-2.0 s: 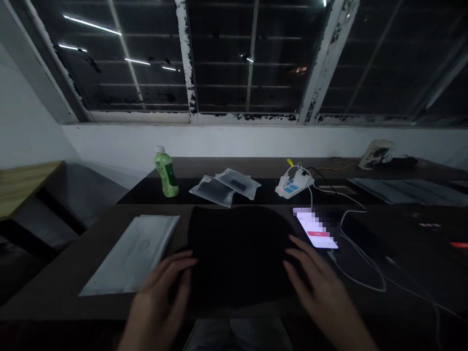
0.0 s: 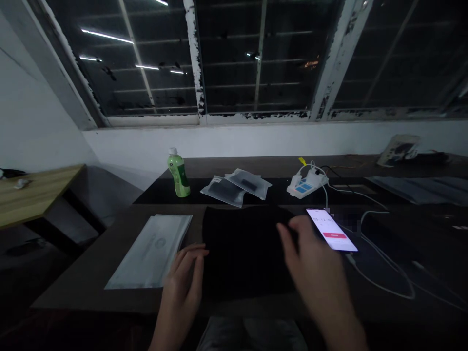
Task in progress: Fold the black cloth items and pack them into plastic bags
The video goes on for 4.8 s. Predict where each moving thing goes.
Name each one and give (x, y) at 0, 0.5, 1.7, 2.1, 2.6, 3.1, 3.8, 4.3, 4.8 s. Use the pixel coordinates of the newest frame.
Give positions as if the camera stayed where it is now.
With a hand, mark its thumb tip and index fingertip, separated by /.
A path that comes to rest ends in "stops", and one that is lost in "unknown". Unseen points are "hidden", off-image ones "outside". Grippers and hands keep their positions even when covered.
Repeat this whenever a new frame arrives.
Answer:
black cloth: (245, 255) (249, 266) (252, 271) (250, 268) (254, 272) (249, 269) (252, 266) (254, 269) (253, 273)
frosted plastic bag with logo: (151, 250) (151, 250) (153, 248) (157, 242) (254, 229) (251, 227) (249, 228) (245, 230) (249, 230)
left hand: (202, 258)/(210, 253) (254, 253)/(255, 235) (169, 255)/(173, 258) (161, 248)/(165, 246) (234, 237)/(249, 220) (227, 260)/(258, 235) (238, 251)/(247, 241) (236, 252)/(248, 258) (241, 298)/(248, 249)
right hand: (281, 230)/(284, 233) (254, 305)/(244, 290) (273, 248)/(269, 244) (271, 262)/(267, 256) (282, 276)/(265, 257) (260, 245)/(248, 242) (274, 253)/(266, 248) (272, 244)/(263, 242) (281, 283)/(261, 248)

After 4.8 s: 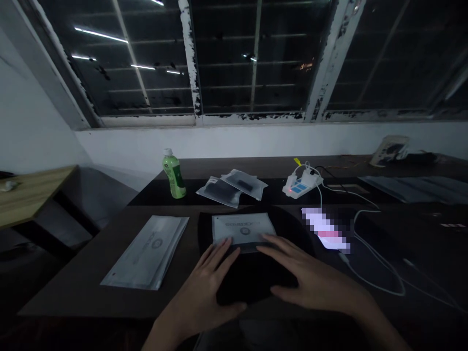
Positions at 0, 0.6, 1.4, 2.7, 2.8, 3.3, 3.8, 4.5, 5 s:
black cloth: (247, 275) (252, 265) (248, 255) (244, 253) (244, 254) (253, 246) (250, 247) (244, 249) (244, 244)
frosted plastic bag with logo: (244, 231) (244, 230) (247, 232) (245, 240) (245, 241) (252, 239) (251, 237) (243, 239) (243, 234)
left hand: (236, 301)/(243, 250) (235, 269)/(247, 243) (241, 260)/(246, 240) (206, 256)/(204, 254) (203, 255)/(202, 261) (214, 253)/(216, 265) (214, 253)/(217, 262) (207, 255)/(209, 267) (218, 278)/(204, 258)
right hand: (275, 284)/(256, 249) (266, 252)/(255, 254) (272, 252)/(254, 249) (278, 266)/(267, 251) (278, 265)/(270, 256) (227, 266)/(219, 260) (242, 262)/(233, 258) (285, 249)/(280, 238) (259, 221)/(265, 227)

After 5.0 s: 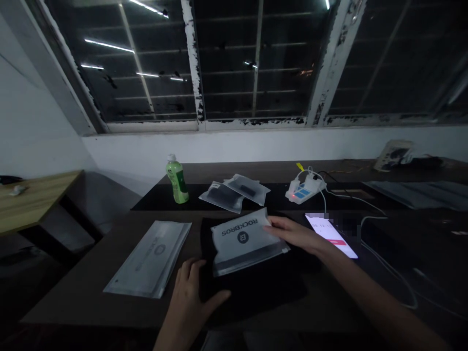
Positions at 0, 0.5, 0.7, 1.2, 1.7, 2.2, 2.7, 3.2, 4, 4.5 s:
black cloth: (260, 283) (260, 283) (253, 260) (254, 260) (256, 269) (252, 265) (251, 267) (226, 275) (252, 274) (253, 279)
frosted plastic bag with logo: (247, 241) (230, 206) stops
left hand: (222, 286)/(208, 265) (220, 294)/(220, 281) (210, 241)/(213, 235) (201, 220)/(205, 218) (198, 304)/(198, 294) (240, 280)/(233, 248) (205, 250)/(210, 246) (200, 253)/(205, 250) (222, 272)/(228, 268) (235, 282)/(244, 262)
right hand: (263, 228)/(269, 234) (261, 196)/(259, 198) (276, 212)/(272, 211) (290, 216)/(292, 215) (324, 277)/(323, 277) (268, 267)/(260, 246) (299, 242)/(296, 240) (242, 253)/(236, 252) (270, 245)/(266, 243) (257, 308)/(251, 298)

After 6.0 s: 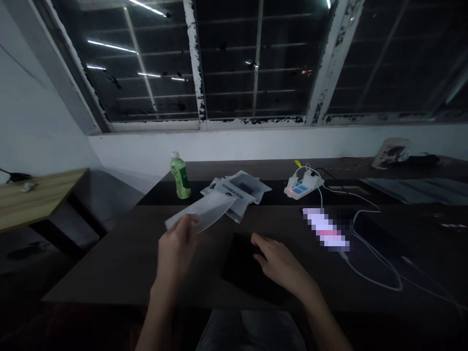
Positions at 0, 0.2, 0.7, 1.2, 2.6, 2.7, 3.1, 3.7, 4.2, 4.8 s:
black cloth: (252, 268) (253, 268) (253, 271) (249, 265) (253, 260) (251, 257) (251, 255) (250, 250) (250, 246) (243, 249)
frosted plastic bag with logo: (203, 212) (239, 211) (260, 232) (254, 228) (248, 227) (247, 227) (249, 231) (249, 228) (249, 234) (248, 235)
left hand: (191, 226)/(198, 219) (220, 224)/(234, 214) (236, 250)/(260, 230) (240, 245)/(252, 234) (241, 272)/(249, 247) (242, 269)/(247, 247) (243, 266)/(248, 250) (237, 254)/(244, 242) (234, 247)/(239, 247) (221, 249)/(220, 243)
right hand: (261, 256)/(253, 251) (263, 256)/(254, 248) (264, 252)/(255, 250) (255, 241)/(249, 235) (269, 273)/(255, 240) (262, 268)/(253, 239) (265, 260)/(258, 250) (264, 256)/(257, 241) (269, 246)/(259, 244) (252, 255)/(248, 239)

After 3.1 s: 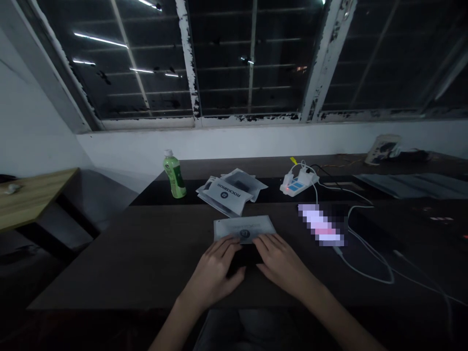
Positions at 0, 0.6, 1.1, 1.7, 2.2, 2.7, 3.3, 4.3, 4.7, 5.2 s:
black cloth: (246, 254) (246, 250) (246, 246) (239, 249) (256, 243) (235, 249) (235, 249) hidden hidden hidden
frosted plastic bag with logo: (224, 197) (224, 197) (224, 197) (224, 197) (224, 197) (224, 197) (224, 197) (224, 197) (223, 199) (228, 217)
frosted plastic bag with logo: (244, 231) (244, 228) (244, 234) (243, 235) (245, 234) (236, 239) (230, 240) (169, 242) (164, 219) (170, 218)
left hand: (238, 266)/(244, 250) (233, 254)/(240, 242) (230, 248)/(235, 246) (216, 249)/(215, 243) (216, 253)/(217, 266) (209, 253)/(210, 268) (218, 252)/(214, 234) (185, 240)/(173, 230) (194, 211)/(185, 201) (247, 241)/(251, 236)
right hand: (260, 259)/(254, 249) (259, 256)/(252, 240) (265, 245)/(255, 243) (247, 255)/(243, 239) (224, 269)/(218, 262) (258, 257)/(247, 257) (260, 255)/(250, 235) (245, 220)/(246, 223) (234, 209)/(237, 212) (245, 230)/(249, 239)

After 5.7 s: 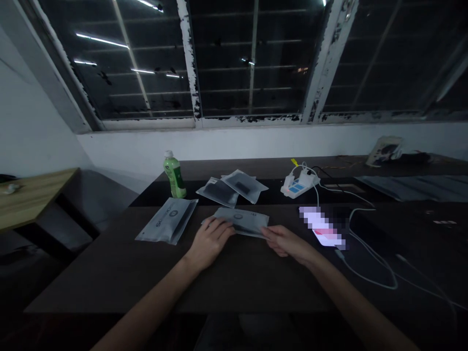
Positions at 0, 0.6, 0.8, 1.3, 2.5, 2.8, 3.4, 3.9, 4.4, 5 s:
frosted plastic bag with logo: (240, 222) (246, 231) (239, 235) (245, 236) (174, 232) stops
left hand: (231, 234)/(236, 233) (224, 256)/(225, 257) (251, 276)/(245, 264) (221, 244)/(223, 251) (163, 234)/(158, 230) (217, 230)/(218, 225) (244, 261)/(236, 238) (240, 252)/(242, 239) (235, 253)/(235, 238) (246, 255)/(243, 242)
right hand: (257, 227)/(269, 238) (269, 228)/(279, 237) (268, 217)/(267, 215) (259, 236)/(265, 245) (267, 235)/(273, 237) (245, 228)/(242, 234) (253, 241)/(252, 236) (256, 254)/(256, 239) unknown

